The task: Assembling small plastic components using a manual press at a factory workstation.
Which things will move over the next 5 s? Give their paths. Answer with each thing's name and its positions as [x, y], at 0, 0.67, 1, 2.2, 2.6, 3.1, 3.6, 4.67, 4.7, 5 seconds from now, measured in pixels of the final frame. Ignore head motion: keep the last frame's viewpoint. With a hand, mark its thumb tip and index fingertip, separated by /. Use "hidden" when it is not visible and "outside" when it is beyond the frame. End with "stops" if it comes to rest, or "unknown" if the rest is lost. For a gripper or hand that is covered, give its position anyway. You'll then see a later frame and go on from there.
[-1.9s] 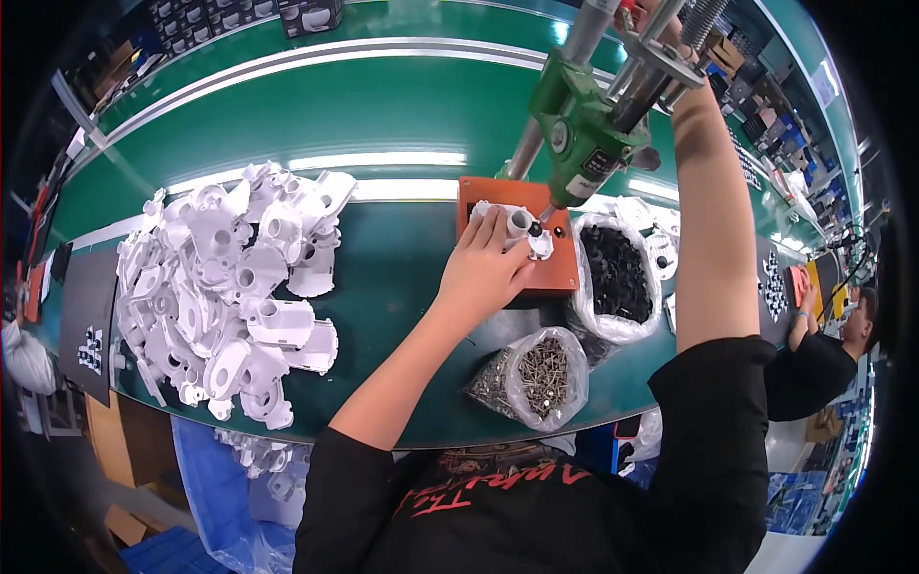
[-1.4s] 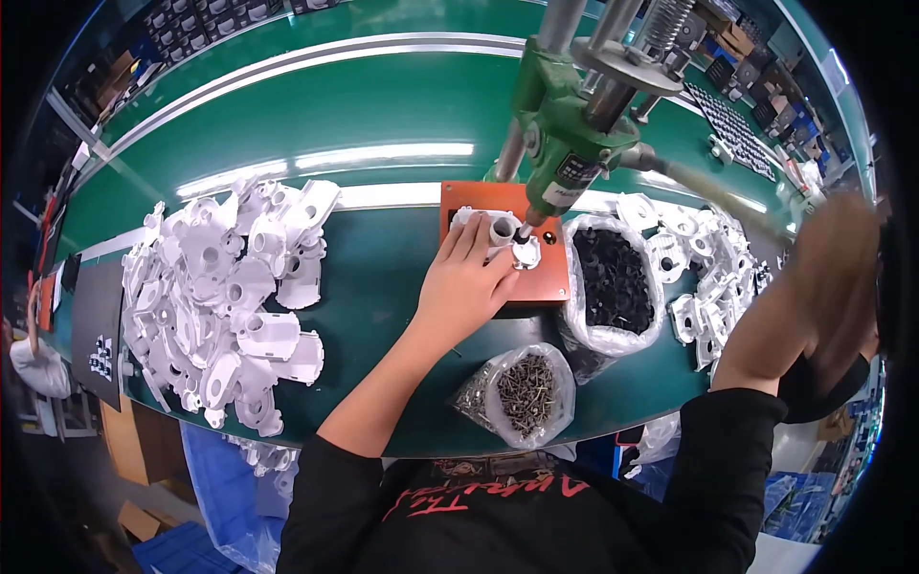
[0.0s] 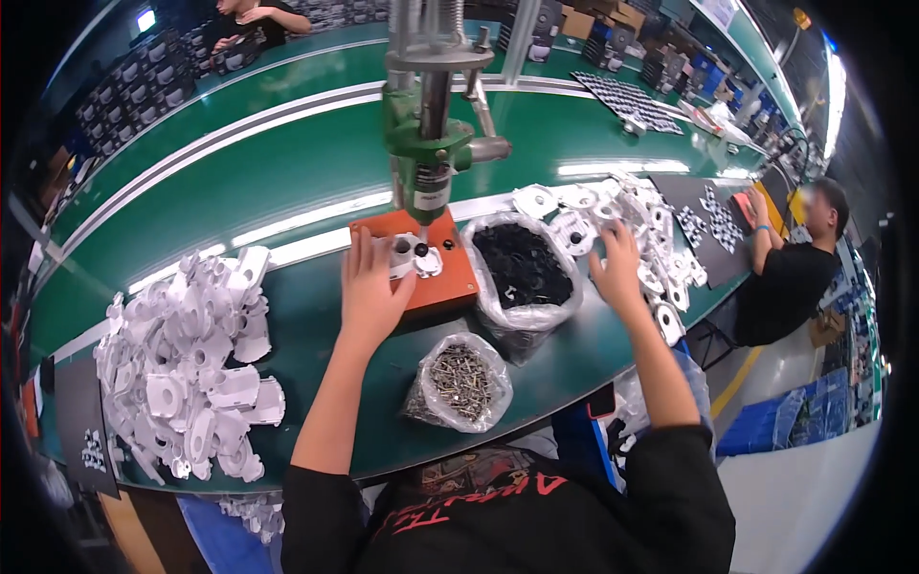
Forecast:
white plastic assembly with black insert: [408, 258] [326, 204] [280, 193] stops
white plastic housing with tube: hidden hidden hidden [292, 289] [305, 295] [356, 314] [465, 343] [481, 341] [481, 341] [462, 320]
white plastic cover plate: hidden hidden [587, 318] [595, 314] [588, 296] [609, 286] [519, 327] [488, 349] [487, 349] [465, 326]
left hand: [408, 273]/[387, 235] [332, 208]/[319, 196] [271, 239]/[249, 211] [263, 295]/[274, 295] [289, 318]/[266, 266] [327, 343]/[332, 289] [436, 348]/[447, 311] [458, 353]/[467, 332] [458, 354]/[465, 332] [446, 345]/[443, 315]
right hand: [593, 252]/[602, 230] [579, 307]/[592, 284] [597, 301]/[595, 304] [577, 333]/[598, 330] [575, 302]/[601, 278] [619, 292]/[616, 291] [521, 384]/[539, 279] [497, 397]/[505, 312] [495, 397]/[501, 314] [495, 393]/[497, 316]

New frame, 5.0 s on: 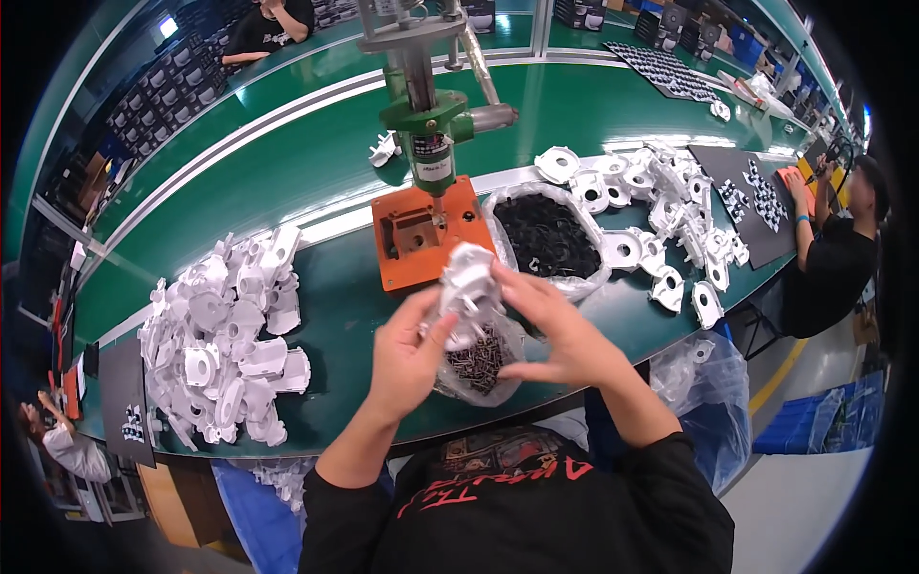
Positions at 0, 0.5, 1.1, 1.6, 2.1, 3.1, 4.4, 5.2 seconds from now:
white plastic housing with tube: [467, 291] [416, 227] [433, 225] stops
white plastic cover plate: [472, 297] [420, 233] [440, 231] [441, 233] [443, 231] hidden [442, 233] [444, 234]
small black plastic insert: hidden hidden hidden hidden [509, 207] [441, 219] stops
left hand: [451, 316]/[450, 286] [407, 253]/[413, 233] [421, 248]/[429, 231] [441, 259]/[429, 238] stops
right hand: [504, 368]/[497, 286] [568, 261]/[564, 243] [534, 248]/[535, 234] [543, 243]/[547, 236] [517, 213]/[523, 205] [457, 228]/[453, 216] [490, 327]/[486, 319] [488, 301]/[483, 293]

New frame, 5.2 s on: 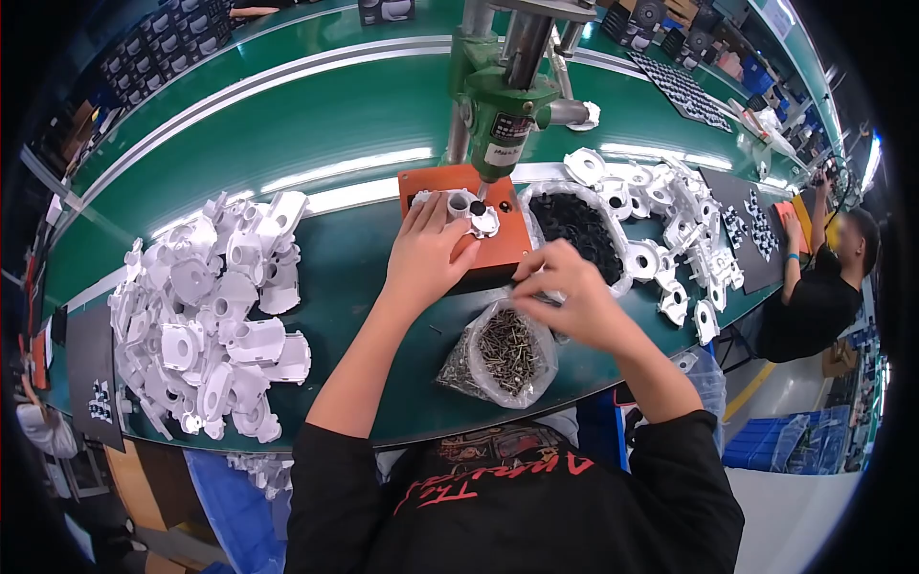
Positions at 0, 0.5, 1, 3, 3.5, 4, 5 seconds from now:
press lever with red knob: [560, 65] [560, 65] [560, 65] [610, 187] [537, 27] [552, 25] [572, 42]
white plastic housing with tube: [464, 211] [467, 209] [464, 210] [463, 213] [449, 210] [448, 211] [437, 206]
white plastic cover plate: [475, 221] hidden hidden [474, 222] [455, 219] [451, 218] [432, 218]
small metal pin: [511, 297] [490, 197] [484, 199] hidden hidden hidden hidden
left hand: [472, 243]/[465, 224] [471, 239]/[465, 222] [468, 239]/[463, 222] [465, 242]/[462, 227] [449, 239]/[447, 222] [438, 232]/[427, 190] [434, 213]/[421, 176]
right hand: [525, 300]/[521, 290] [490, 198]/[491, 195] [484, 200]/[488, 198] [581, 367]/[609, 341] [510, 10]/[522, 26] [514, 36]/[532, 36] [624, 301]/[643, 279]

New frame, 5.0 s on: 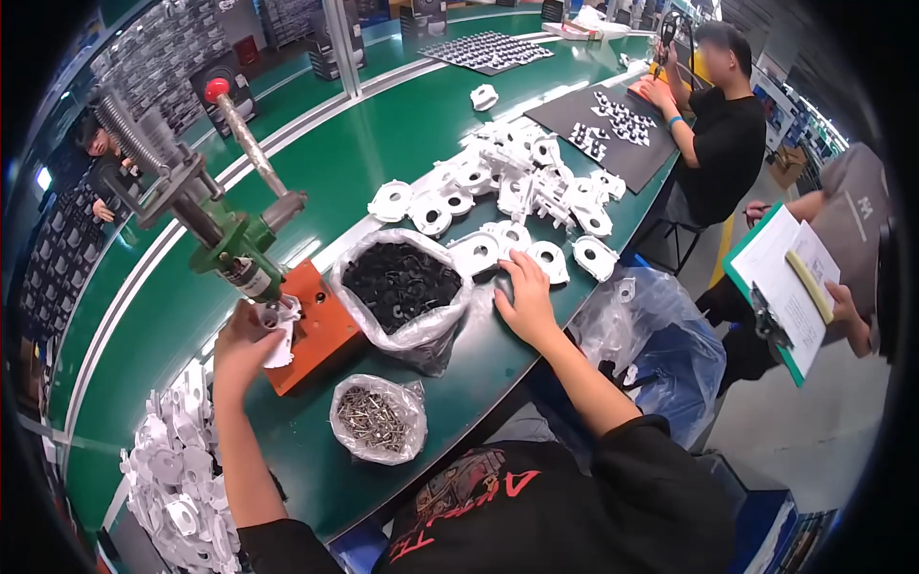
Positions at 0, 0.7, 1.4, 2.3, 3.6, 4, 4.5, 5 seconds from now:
white plastic housing with tube: [280, 324] [214, 296] hidden hidden hidden hidden [307, 224] [307, 224]
white plastic housing with tube: hidden hidden [210, 472] [228, 483] [208, 521] [320, 462] [336, 440] [291, 406]
white plastic cover plate: [546, 263] [546, 263] [547, 261] [518, 234] [476, 271] [345, 428] [356, 425] [305, 409]
left hand: [279, 333]/[257, 308] [215, 298]/[214, 289] [217, 468]/[199, 441] [231, 493]/[202, 487] [229, 527]/[193, 530] [360, 480]/[292, 424] [341, 457]/[300, 422] [308, 425]/[281, 412]
right hand: [498, 292]/[503, 262] [499, 292]/[501, 270] [507, 280]/[513, 267] [519, 248]/[531, 227] [491, 265]/[444, 255] [371, 460]/[329, 443] [368, 471]/[315, 416] [348, 472]/[303, 378]

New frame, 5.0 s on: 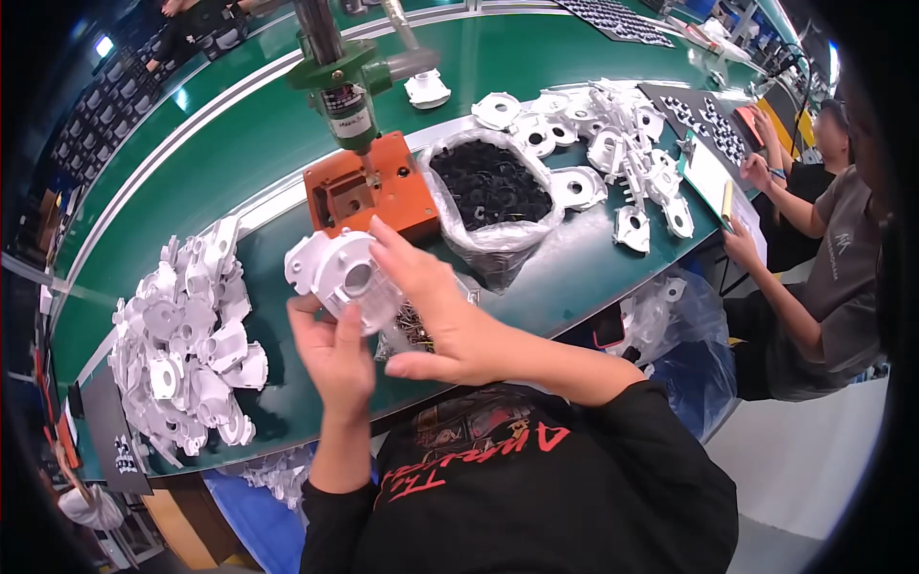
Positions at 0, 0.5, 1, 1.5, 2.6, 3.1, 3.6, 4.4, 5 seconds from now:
white plastic housing with tube: [342, 276] [357, 191] stops
white plastic cover plate: [358, 283] [366, 196] [373, 193] stops
small black plastic insert: hidden hidden hidden [498, 162] [384, 178] [377, 182] stops
left hand: [351, 303]/[321, 282] [341, 215]/[338, 205] [362, 213]/[352, 206] [371, 215]/[361, 207] stops
right hand: [387, 368]/[374, 243] [572, 222]/[567, 203] [505, 205]/[505, 191] [500, 168]/[501, 157] [383, 178]/[388, 170] [415, 216]/[418, 190] [445, 303]/[433, 297] [390, 167]/[392, 158] [390, 176]/[390, 166]

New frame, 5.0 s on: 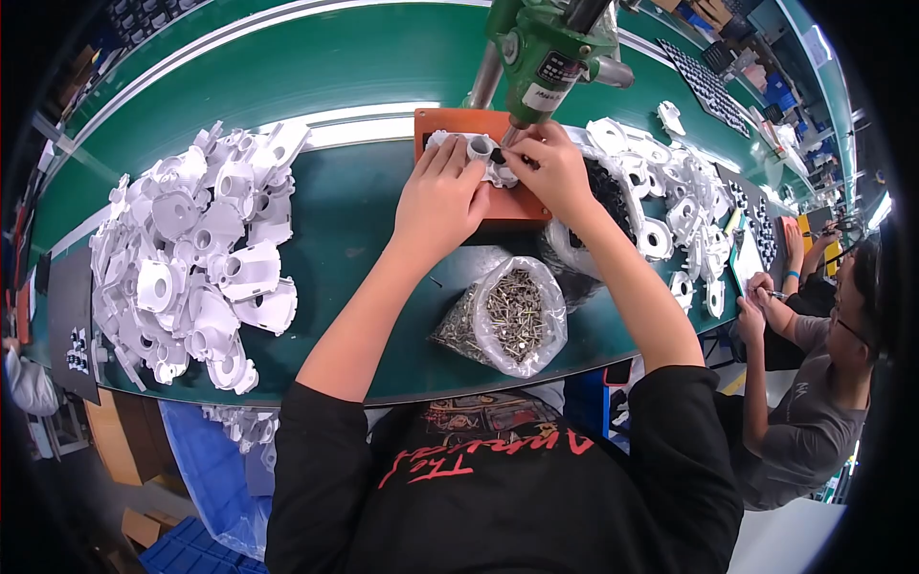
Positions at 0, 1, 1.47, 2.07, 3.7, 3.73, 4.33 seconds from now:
press lever with red knob: hidden hidden [630, 20] [631, 32] [608, 18] stops
white plastic housing with tube: [481, 155] [481, 153] [475, 156] [479, 156] [488, 160] [484, 161] [318, 82]
white plastic cover plate: [494, 169] [493, 168] [489, 168] [495, 169] [485, 175] [480, 178] [322, 85]
left hand: [478, 184]/[470, 168] [480, 183]/[473, 166] [486, 184]/[483, 168] [482, 186]/[476, 172] [490, 164]/[485, 118] [487, 164]/[481, 121] [311, 110]/[291, 88]
right hand: [508, 154]/[512, 145] [509, 181]/[507, 152] [652, 4]/outside [740, 307]/[707, 249] [645, 239]/[665, 222] [646, 240]/[667, 223] [659, 243]/[675, 227]

